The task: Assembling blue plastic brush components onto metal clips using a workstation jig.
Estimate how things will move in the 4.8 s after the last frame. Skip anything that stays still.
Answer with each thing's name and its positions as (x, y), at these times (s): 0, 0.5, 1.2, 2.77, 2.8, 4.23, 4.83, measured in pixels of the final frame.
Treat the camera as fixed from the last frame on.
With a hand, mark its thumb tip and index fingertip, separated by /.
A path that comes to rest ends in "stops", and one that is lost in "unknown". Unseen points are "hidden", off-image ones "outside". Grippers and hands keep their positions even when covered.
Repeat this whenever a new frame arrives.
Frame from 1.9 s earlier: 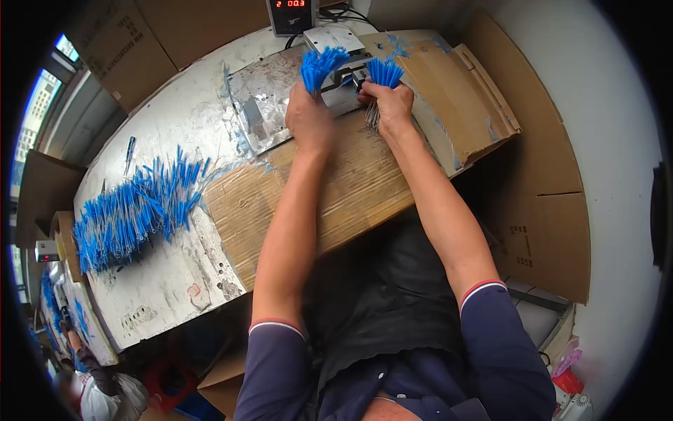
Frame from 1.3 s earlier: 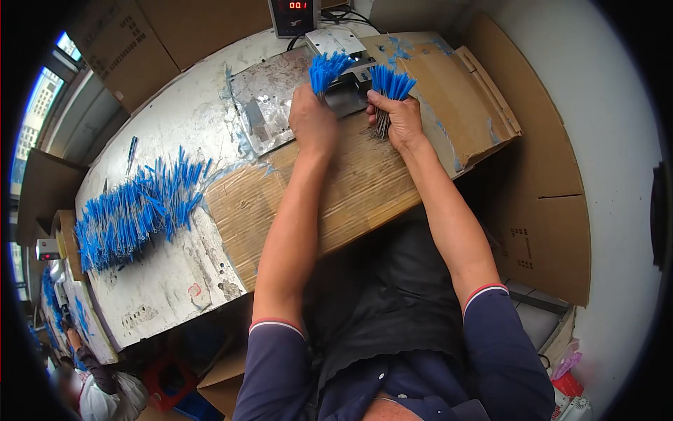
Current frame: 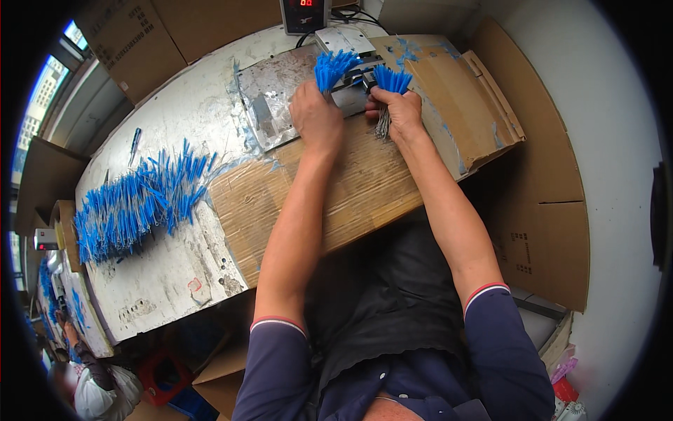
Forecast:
left hand: (323, 90)/(319, 82) (330, 96)/(328, 94) (323, 92)/(318, 90) stops

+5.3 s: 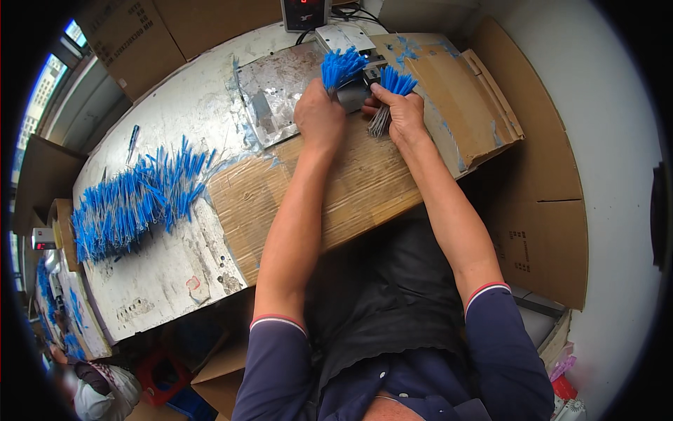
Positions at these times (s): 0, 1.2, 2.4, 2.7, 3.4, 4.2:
large bundle of blue-tipped metal clips: hidden (323, 68) (329, 71) (323, 75) (321, 89) (300, 86)
small bundle of blue-tipped metal clips: (391, 94) (383, 80) (369, 99) (412, 100) (395, 98) (395, 95)
right hand: (372, 87)/(377, 88) (365, 81)/(371, 83) (351, 103)/(355, 98) (399, 89)/(402, 86) (378, 89)/(379, 91) (386, 83)/(384, 82)

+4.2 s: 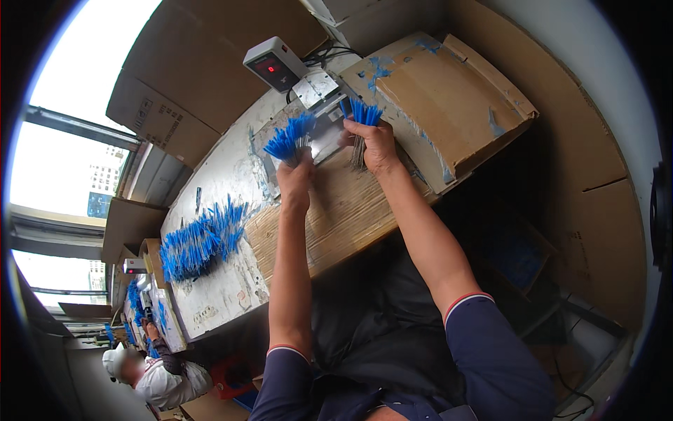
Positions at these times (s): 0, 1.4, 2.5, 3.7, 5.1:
large bundle of blue-tipped metal clips: (289, 144) (283, 133) (327, 116) (305, 114) (305, 120)
left hand: (309, 152)/(311, 153) (294, 136)/(296, 133) (322, 138)/(320, 133) (319, 126)/(310, 117) (310, 138)/(305, 136)
right hand: (348, 120)/(350, 117) (348, 127)/(352, 126) (351, 123)/(357, 117) (345, 140)/(347, 134) (349, 124)/(353, 123)

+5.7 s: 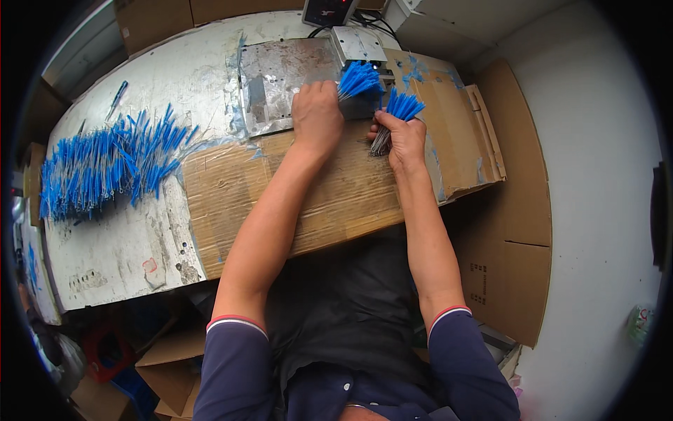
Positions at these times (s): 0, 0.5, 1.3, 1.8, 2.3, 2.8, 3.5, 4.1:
large bundle of blue-tipped metal clips: (353, 83) (334, 70) (349, 77) (342, 73) (335, 68) (347, 74) (334, 66) (348, 74)
small bundle of blue-tipped metal clips: (396, 116) (391, 107) (394, 117) (391, 105) (389, 100) (399, 111) (393, 106) (395, 105)
left hand: (327, 98)/(332, 90) (321, 88)/(318, 85) (328, 96)/(330, 91) (322, 93)/(323, 90) (321, 88)/(319, 83) (327, 95)/(327, 91) (325, 85)/(317, 84) (328, 96)/(328, 90)
right hand: (379, 112)/(381, 112) (372, 103)/(376, 105) (374, 107)/(382, 106) (368, 105)/(377, 106) (368, 98)/(373, 101) (379, 103)/(384, 99) (369, 105)/(377, 105) (378, 98)/(380, 97)

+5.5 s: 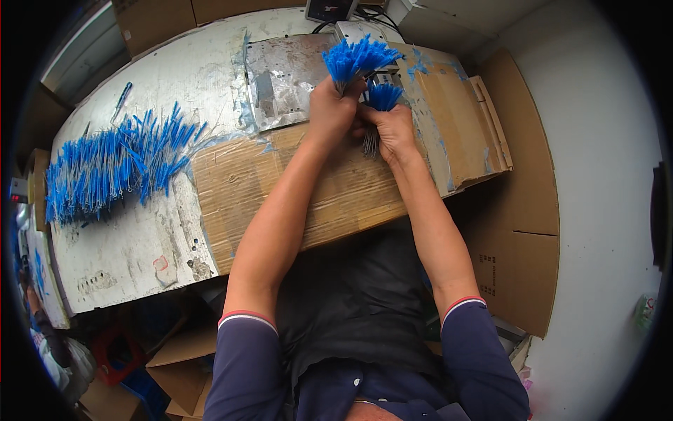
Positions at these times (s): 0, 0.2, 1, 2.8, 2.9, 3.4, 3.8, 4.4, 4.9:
large bundle of blue-tipped metal clips: (349, 65) (343, 65) (326, 59) (344, 62) (344, 63) (355, 68) (354, 69) (342, 61) (346, 63)
small bundle of blue-tipped metal clips: (381, 108) (384, 109) (398, 103) (397, 93) (397, 93) (401, 100) (401, 104) (393, 92) (399, 94)
left hand: (360, 82)/(357, 79) (351, 80)/(349, 75) (336, 72)/(333, 69) (328, 84)/(329, 80) (328, 84)/(329, 79) (335, 88)/(336, 82) (335, 91)/(337, 84) (327, 85)/(326, 79) (328, 85)/(331, 80)
right hand: (356, 105)/(360, 102) (363, 102)/(366, 101) (374, 101)/(379, 100) (375, 91)/(384, 88) (374, 89)/(384, 88) (384, 93)/(387, 90) (383, 97)/(386, 98) (373, 93)/(376, 95) (380, 81)/(381, 87)

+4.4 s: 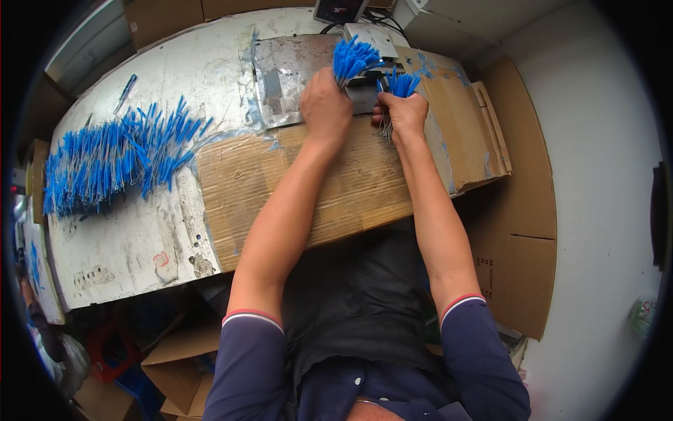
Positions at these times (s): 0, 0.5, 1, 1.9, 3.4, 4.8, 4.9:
large bundle of blue-tipped metal clips: (350, 62) (354, 64) (366, 73) (348, 60) (365, 74) stops
small bundle of blue-tipped metal clips: (399, 95) (405, 96) (408, 110) (399, 98) (402, 108) stops
left hand: (334, 85)/(334, 79) (336, 85)/(339, 80) (343, 92)/(346, 86) (336, 82)/(334, 77) (343, 91)/(344, 88) stops
right hand: (379, 95)/(382, 97) (386, 83)/(388, 89) (391, 101)/(395, 101) (379, 97)/(385, 95) (384, 102)/(392, 101) (390, 95)/(397, 94) (389, 96)/(396, 96)

